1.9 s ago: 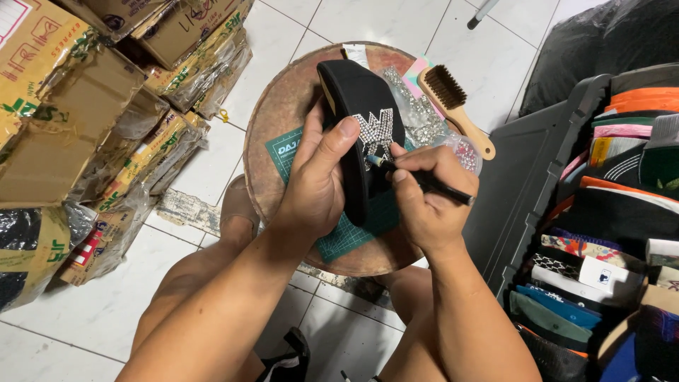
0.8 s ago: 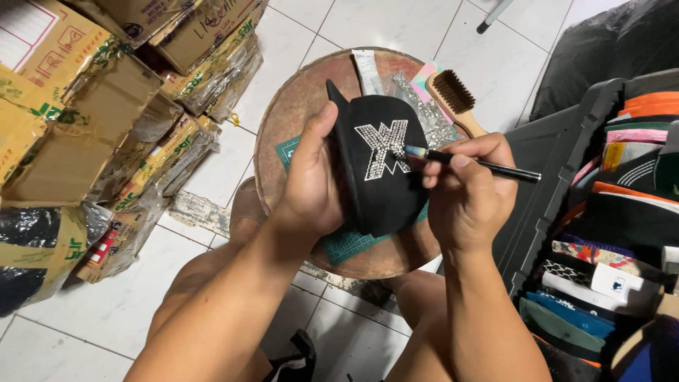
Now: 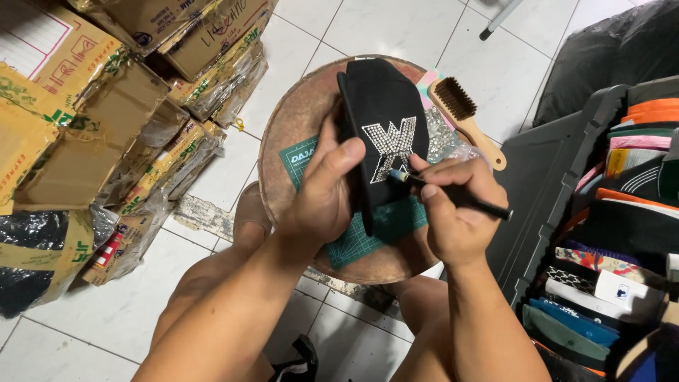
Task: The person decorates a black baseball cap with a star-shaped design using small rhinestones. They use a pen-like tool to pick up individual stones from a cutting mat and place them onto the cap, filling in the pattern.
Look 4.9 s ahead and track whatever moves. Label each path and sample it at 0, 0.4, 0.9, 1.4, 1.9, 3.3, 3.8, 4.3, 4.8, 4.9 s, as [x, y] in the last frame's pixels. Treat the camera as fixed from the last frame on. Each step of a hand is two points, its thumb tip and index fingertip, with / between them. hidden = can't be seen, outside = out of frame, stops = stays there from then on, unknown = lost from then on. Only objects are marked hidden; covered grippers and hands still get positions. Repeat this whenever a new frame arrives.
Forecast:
black baseball cap with rhinestone design: [385, 138] [385, 123] [385, 122] [386, 125] stops
black rhinestone picker pen with blue tip: [451, 194] [445, 205] [442, 203] [442, 202] [445, 200] [440, 196] [435, 197] [448, 192] [441, 195] [440, 195]
left hand: [363, 144]/[357, 86] [376, 176]/[349, 80] [379, 182]/[347, 81] [379, 178]/[349, 85] [379, 177]/[349, 84] [372, 168]/[346, 79] [372, 167]/[344, 80] [371, 162]/[346, 78] [365, 158]/[344, 79] [366, 159]/[345, 79]
right hand: [423, 181]/[430, 179] [418, 190]/[421, 186] [414, 190]/[419, 183] [414, 188]/[420, 185] [416, 189]/[421, 183] [413, 184]/[419, 182] [409, 185]/[412, 180] [424, 180]/[427, 177] [413, 184]/[418, 181] [411, 185]/[416, 180]

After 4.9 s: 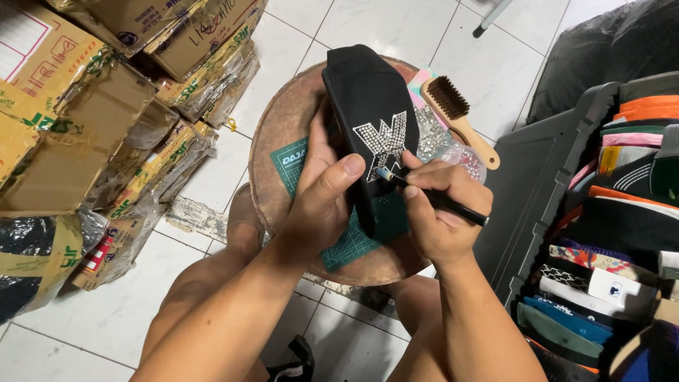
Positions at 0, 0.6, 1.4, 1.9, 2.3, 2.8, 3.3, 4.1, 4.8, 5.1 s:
black baseball cap with rhinestone design: [373, 129] [374, 130] [336, 141] [318, 123] [322, 118] [324, 114] [314, 104] [302, 106] [302, 105] [293, 101]
black rhinestone picker pen with blue tip: [433, 196] [447, 187] [490, 157] [462, 154] [457, 153] [462, 145] [437, 156] [465, 149] [413, 167] [414, 160]
left hand: [357, 162]/[335, 80] [356, 158]/[336, 82] [269, 118]/[300, 95] [274, 114]/[289, 83] [273, 109]/[298, 75] [279, 108]/[297, 73] [271, 105]/[285, 65] [261, 110]/[288, 65] [255, 113]/[284, 72] [238, 109]/[280, 74]
right hand: [404, 186]/[410, 181] [429, 177]/[431, 173] [473, 162]/[471, 142] [433, 155]/[438, 147] [440, 153]/[439, 146] [445, 148]/[441, 145] [390, 185]/[414, 174] [438, 157]/[430, 158] [397, 174]/[396, 167] [401, 164]/[402, 160]

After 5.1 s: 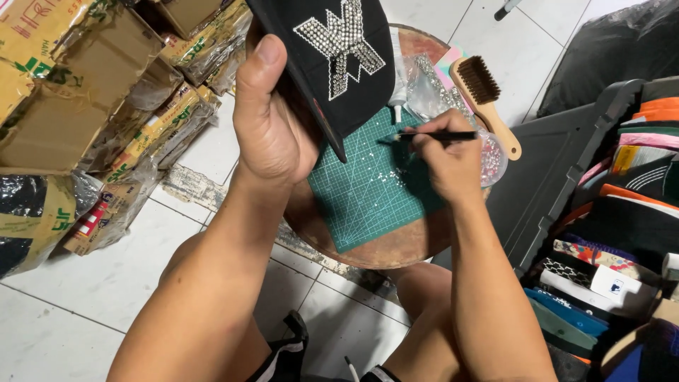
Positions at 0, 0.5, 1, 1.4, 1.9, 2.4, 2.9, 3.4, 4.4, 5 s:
black baseball cap with rhinestone design: [331, 47] [324, 48] [326, 50] [329, 49] [329, 48] [375, 83] [387, 88] stops
black rhinestone picker pen with blue tip: [436, 136] [403, 140] [423, 135] [402, 140] [441, 128] [489, 132] [465, 149] [455, 152] [458, 152] [452, 154]
left hand: [270, 50]/[318, 14] [273, 53]/outside [282, 54]/outside [287, 53]/outside [290, 54]/outside [348, 85]/[358, 28] [386, 98]/[358, 32] [383, 105]/[355, 36] stops
right hand: [422, 140]/[423, 135] [391, 143]/[393, 141] [409, 139]/[412, 136] [390, 144]/[392, 141] [429, 129]/[431, 127] [500, 128]/[486, 120] [444, 137]/[456, 138] [432, 138]/[440, 142] [435, 137]/[443, 140] [426, 139]/[436, 142]

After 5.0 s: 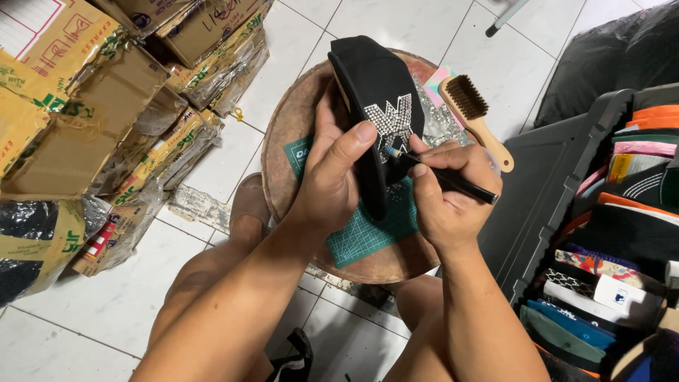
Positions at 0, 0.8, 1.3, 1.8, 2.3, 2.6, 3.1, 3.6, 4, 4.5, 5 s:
black rhinestone picker pen with blue tip: [442, 175] [446, 176] [441, 177] [456, 170] [446, 177] [444, 178] [444, 177] [461, 170] [465, 168] [447, 177] [444, 177]
left hand: [374, 133]/[348, 70] [360, 124]/[354, 73] [367, 127]/[357, 74] [364, 126]/[356, 72] [368, 129]/[357, 75] [371, 129]/[357, 77] [374, 130]/[360, 77] [368, 130]/[359, 76] [363, 128]/[353, 75] [369, 131]/[354, 73] [370, 132]/[352, 74]
right hand: [417, 161]/[427, 163] [424, 160]/[434, 164] [415, 165]/[426, 166] [438, 158]/[443, 159] [424, 164]/[433, 168] [418, 165]/[429, 166] [418, 163]/[427, 165] [442, 157]/[452, 161] [445, 158]/[456, 157] [424, 164]/[435, 165] [421, 166]/[432, 167]

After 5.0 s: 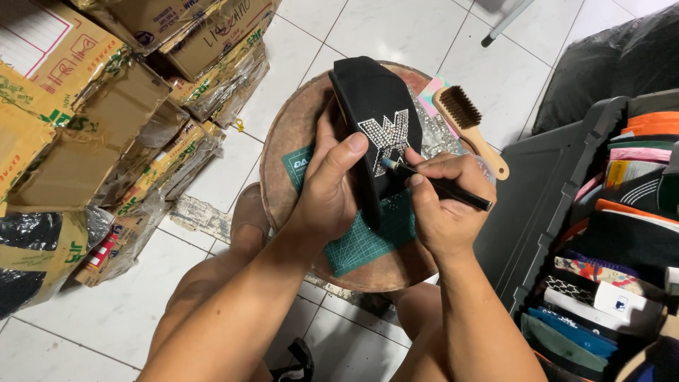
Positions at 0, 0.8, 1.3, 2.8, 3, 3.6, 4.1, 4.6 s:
black baseball cap with rhinestone design: [379, 136] [377, 138] [311, 87] [336, 97] [337, 96] [334, 100] stops
black rhinestone picker pen with blue tip: [437, 185] [499, 161] [458, 166] [468, 192] [460, 193] [440, 194] [430, 201] [444, 196]
left hand: [363, 142]/[346, 87] [353, 136]/[353, 91] [265, 89]/[284, 53] [277, 92]/[313, 66] [277, 94]/[317, 65] [283, 96]/[305, 60] [289, 101]/[309, 53] [290, 101]/[308, 55]
right hand: [415, 174]/[425, 175] [512, 158]/[507, 157] [442, 172]/[443, 161] [457, 197]/[458, 187] [449, 197]/[448, 189] [430, 197]/[432, 192] [418, 204]/[418, 201] [436, 200]/[432, 198]

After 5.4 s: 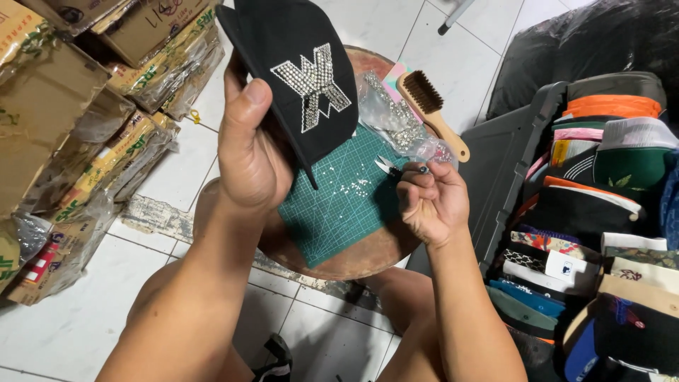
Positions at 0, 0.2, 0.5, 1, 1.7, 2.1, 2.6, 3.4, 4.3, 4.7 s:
black baseball cap with rhinestone design: [302, 83] [308, 83] [312, 84] [297, 88] [294, 85] [296, 86] [304, 87] [302, 88] [304, 91] [314, 90]
black rhinestone picker pen with blue tip: [421, 170] [428, 170] [432, 175] [437, 162] [411, 178] [393, 179] [415, 171] [399, 185] [429, 174] [428, 168]
left hand: [263, 90]/[269, 33] [273, 95]/[280, 34] [281, 102]/[285, 36] [266, 100]/[268, 36] [254, 92]/[258, 32] [256, 92]/[261, 33] [264, 94]/[271, 32] [261, 92]/[270, 35] [265, 95]/[270, 37] [287, 106]/[287, 40]
right hand: [434, 165]/[430, 170] [437, 165]/[433, 166] [436, 165]/[433, 168] [451, 162]/[429, 152] [391, 177]/[390, 167] [373, 181]/[370, 171] [398, 172]/[395, 164] [384, 188]/[384, 186] [412, 177]/[415, 172] [442, 165]/[435, 164]

